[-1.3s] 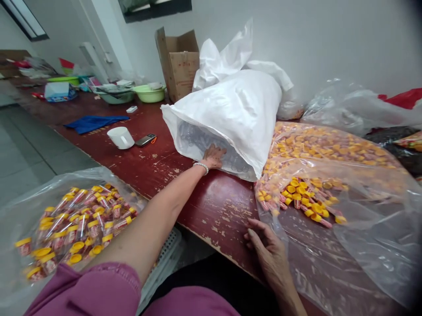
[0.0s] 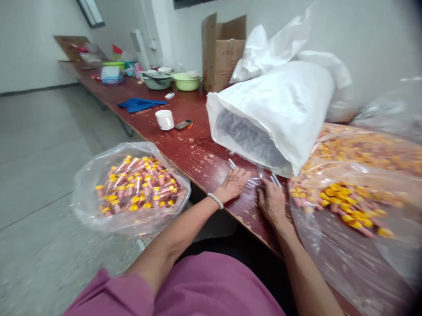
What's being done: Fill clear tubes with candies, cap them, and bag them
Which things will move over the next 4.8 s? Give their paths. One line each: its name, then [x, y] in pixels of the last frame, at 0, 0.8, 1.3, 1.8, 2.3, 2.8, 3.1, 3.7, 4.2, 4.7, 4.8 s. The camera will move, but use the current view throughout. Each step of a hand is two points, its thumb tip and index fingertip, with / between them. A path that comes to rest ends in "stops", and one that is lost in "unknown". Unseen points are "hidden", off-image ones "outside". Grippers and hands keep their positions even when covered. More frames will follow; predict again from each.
bunch of clear plastic tubes: [253, 182] [259, 186] [259, 187] [254, 187] [222, 173] [229, 174] [236, 178] [249, 187] [255, 191] [262, 194] [262, 195]
left hand: [244, 181]/[248, 179] [244, 187]/[260, 177] [259, 191]/[260, 181] [249, 188]/[251, 179] [226, 174]/[224, 164] [239, 177]/[231, 166] [246, 186]/[242, 173] [260, 198]/[254, 183] [267, 204]/[260, 188] [275, 210]/[265, 192] [275, 210]/[266, 192]
right hand: [260, 188]/[259, 180] [275, 199]/[275, 190] [268, 193]/[270, 188] [260, 192]/[266, 187] [239, 166]/[239, 159] [234, 182]/[232, 174] [264, 186]/[258, 173] [263, 194]/[266, 185] [326, 210]/[319, 200] [316, 203]/[312, 198] [320, 203]/[317, 200]

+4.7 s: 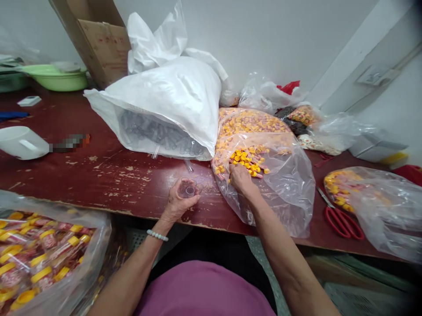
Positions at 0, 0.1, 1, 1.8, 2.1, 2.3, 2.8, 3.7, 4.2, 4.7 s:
bunch of clear plastic tubes: [188, 189] [188, 189] [193, 189] [193, 190] stops
left hand: [201, 197]/[191, 184] [202, 197]/[191, 184] [203, 198]/[196, 186] stops
right hand: [231, 173]/[228, 170] [233, 172]/[231, 170] [197, 209]/[200, 182] [237, 175]/[236, 169] [203, 191]/[196, 183] [208, 191]/[204, 176] [239, 169]/[236, 165] [203, 186]/[204, 179] [209, 188]/[206, 174] [222, 168]/[223, 168]

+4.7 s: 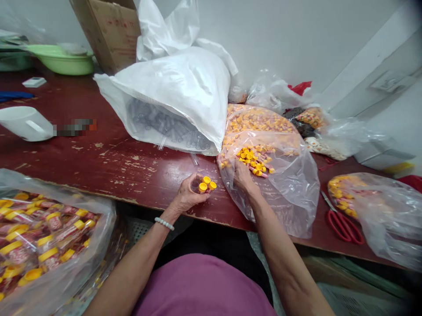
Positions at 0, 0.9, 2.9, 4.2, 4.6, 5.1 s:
bunch of clear plastic tubes: [202, 185] [201, 185] [199, 185] [139, 218] [138, 221] outside
right hand: [228, 165]/[228, 165] [207, 174]/[207, 169] [202, 190]/[201, 170] [146, 233]/[145, 196] [146, 236]/[142, 202] [168, 225]/[163, 207]

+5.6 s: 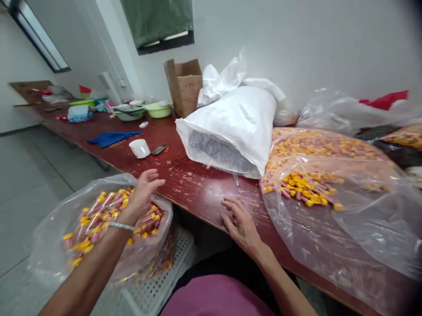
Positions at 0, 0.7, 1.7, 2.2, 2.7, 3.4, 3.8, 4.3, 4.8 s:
bunch of clear plastic tubes: hidden hidden [221, 188] [222, 183] [235, 186] [232, 186] [233, 189] [225, 183] [221, 185]
left hand: [163, 180]/[158, 171] [206, 170]/[209, 168] [227, 182]/[227, 180] [230, 181]/[227, 177] [236, 184]/[234, 181] [240, 188]/[239, 179] [235, 192]/[235, 180] [233, 192]/[227, 177] [227, 191]/[225, 179]
right hand: [225, 213]/[221, 202] [240, 182]/[239, 175] [238, 171]/[237, 165] [243, 176]/[239, 172] [244, 184]/[244, 178] [235, 191]/[232, 187] [237, 192]/[241, 184] [235, 181]/[233, 177] [238, 174]/[236, 169]

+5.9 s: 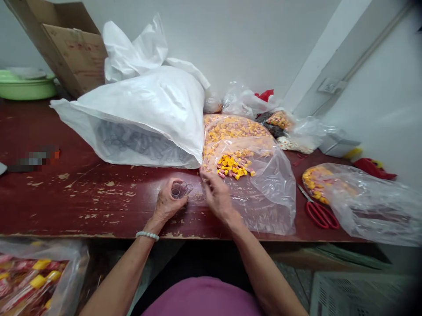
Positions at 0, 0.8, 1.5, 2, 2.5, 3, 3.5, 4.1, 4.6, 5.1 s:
right hand: [209, 183]/[202, 173] [223, 179]/[221, 169] [205, 199]/[193, 181] [235, 180]/[231, 176] [194, 189]/[186, 181] [198, 193]/[184, 178] [226, 180]/[224, 177] [190, 187]/[184, 179] [227, 179]/[218, 173] [240, 175]/[240, 174]

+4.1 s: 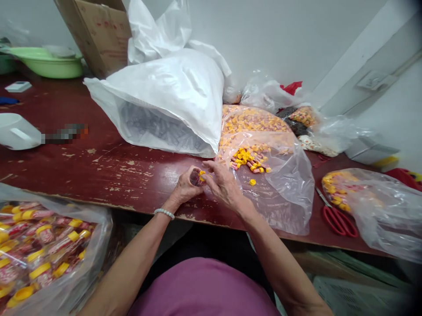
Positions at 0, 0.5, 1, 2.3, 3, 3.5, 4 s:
right hand: [209, 173]/[203, 166] [243, 172]/[234, 164] [255, 170]/[255, 168] [203, 171]/[197, 163] [223, 168]/[218, 165] [202, 158]/[194, 149] [213, 146]/[207, 141]

